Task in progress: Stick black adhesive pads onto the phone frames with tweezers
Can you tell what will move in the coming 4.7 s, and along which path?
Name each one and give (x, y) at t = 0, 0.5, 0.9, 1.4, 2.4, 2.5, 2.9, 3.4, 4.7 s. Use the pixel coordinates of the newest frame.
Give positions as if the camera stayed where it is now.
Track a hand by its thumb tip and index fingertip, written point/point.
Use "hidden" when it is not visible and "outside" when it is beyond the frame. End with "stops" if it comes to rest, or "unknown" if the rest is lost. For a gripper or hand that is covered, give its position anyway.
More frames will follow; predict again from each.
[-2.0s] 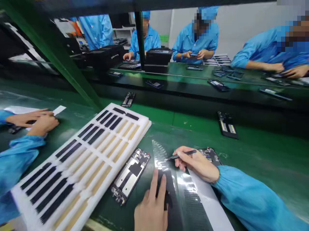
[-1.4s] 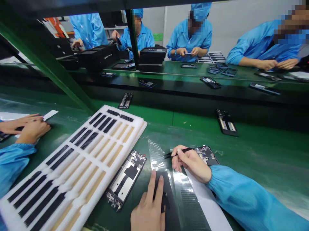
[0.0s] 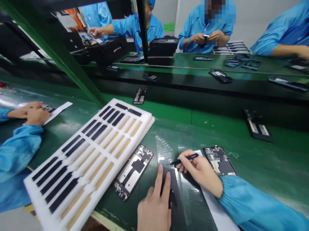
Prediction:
black tweezers: (184, 159) (183, 162) (186, 160) (186, 163) (198, 180) (199, 181) (199, 181) (210, 175) (203, 126)
small black plastic part: (172, 198) (173, 197) (173, 198) (174, 198) (166, 197) (166, 197) (167, 197) (165, 190) hidden
left hand: (161, 202)/(168, 174) (163, 201)/(169, 175) (164, 199)/(169, 175) (164, 203)/(169, 175) (157, 180)/(175, 181) (157, 181)/(175, 182) (160, 179)/(176, 181) (164, 177)/(171, 172) (172, 149)/(183, 138)
right hand: (180, 157)/(179, 161) (177, 161)/(175, 164) (182, 157)/(179, 161) (178, 163)/(177, 165) (194, 177)/(183, 181) (195, 176)/(183, 181) (194, 177)/(184, 178) (205, 167)/(198, 164) (199, 122)/(197, 128)

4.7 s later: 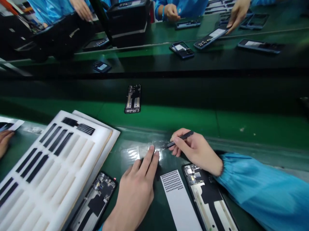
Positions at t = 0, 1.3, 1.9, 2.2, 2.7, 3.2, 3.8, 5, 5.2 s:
black tweezers: (178, 140) (182, 157) (182, 161) (184, 163) (204, 181) (205, 190) (198, 184) (222, 164) (222, 166)
small black plastic part: hidden (156, 174) (155, 176) (155, 176) (164, 208) hidden hidden (177, 220) (180, 216)
left hand: (141, 175)/(157, 154) (159, 177)/(165, 170) (159, 178)/(165, 165) (158, 175)/(167, 166) (155, 213)/(172, 191) (155, 220)/(174, 192) (160, 228)/(178, 196) (156, 229)/(178, 195) (158, 219)/(178, 193)
right hand: (170, 136)/(171, 141) (177, 156)/(170, 160) (177, 161)/(169, 161) (178, 165)/(171, 164) (200, 180)/(191, 181) (197, 192)/(189, 193) (190, 190)/(193, 198) (212, 164)/(206, 173) (212, 164)/(206, 175)

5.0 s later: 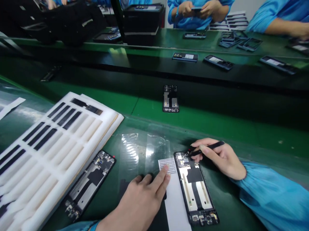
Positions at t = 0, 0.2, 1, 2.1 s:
black tweezers: (206, 148) (206, 150) (203, 153) (216, 138)
small black plastic part: (164, 194) (167, 190) (162, 185) hidden
left hand: (146, 200)/(168, 176) (149, 191)/(168, 173) (164, 195)/(167, 171) (204, 227)/(212, 211)
right hand: (198, 147)/(193, 156) (199, 147)/(193, 158) (195, 151)/(189, 151) (219, 134)/(203, 135)

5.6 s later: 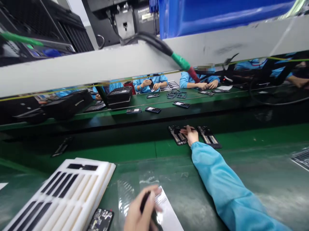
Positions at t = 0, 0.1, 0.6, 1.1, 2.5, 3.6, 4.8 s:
black tweezers: (189, 130) (190, 129) (190, 130) (188, 128) (138, 211) outside (174, 191)
small black plastic part: hidden (147, 178) (172, 136) (163, 168) outside outside (148, 221)
black and silver phone frame: (178, 135) (178, 135) (179, 135) (175, 175) outside stops
right hand: (185, 125)/(184, 124) (186, 125)/(185, 125) (187, 125)/(184, 125) (188, 124)/(185, 125) (129, 212)/(130, 209) outside (170, 191)/(171, 196)

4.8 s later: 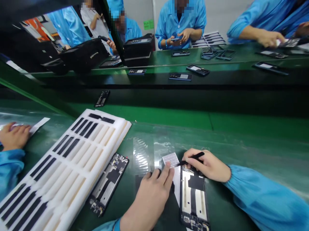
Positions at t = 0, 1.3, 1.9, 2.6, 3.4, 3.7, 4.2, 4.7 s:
black tweezers: (190, 159) (190, 154) (174, 129) (179, 131) (175, 151) (177, 153) (183, 148) (190, 157)
small black plastic part: (157, 172) (175, 188) (175, 187) (164, 172) (156, 167) (157, 167) (159, 167) (175, 185)
left hand: (156, 188)/(172, 170) (161, 188)/(173, 170) (164, 188)/(174, 169) (163, 175)/(168, 163) (161, 169)/(167, 164) (161, 169)/(167, 168) (160, 166)/(167, 158) (159, 188)/(175, 171)
right hand: (187, 158)/(184, 162) (185, 152)/(182, 157) (169, 126)/(170, 131) (176, 129)/(172, 134) (174, 152)/(167, 153) (174, 153)/(167, 155) (180, 144)/(174, 148) (187, 159)/(181, 158)

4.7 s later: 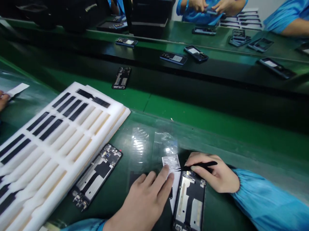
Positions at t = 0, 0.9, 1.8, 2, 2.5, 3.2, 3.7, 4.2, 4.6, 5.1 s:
black tweezers: (197, 166) (197, 168) (202, 173) (198, 169) (220, 158) (215, 160) (219, 156) (219, 154) stops
small black plastic part: (171, 192) hidden hidden hidden hidden hidden (169, 185) hidden hidden hidden
left hand: (153, 191)/(173, 175) (153, 190)/(170, 173) (154, 190)/(171, 173) (155, 191)/(171, 174) (152, 189)/(170, 173) (149, 186)/(169, 173) (164, 191)/(176, 182) outside outside outside
right hand: (192, 167)/(185, 165) (192, 171)/(185, 169) (193, 174)/(183, 173) (192, 170)/(183, 167) (214, 156)/(205, 160) (208, 159)/(202, 160) (215, 157)/(207, 156) (225, 152)/(212, 152) stops

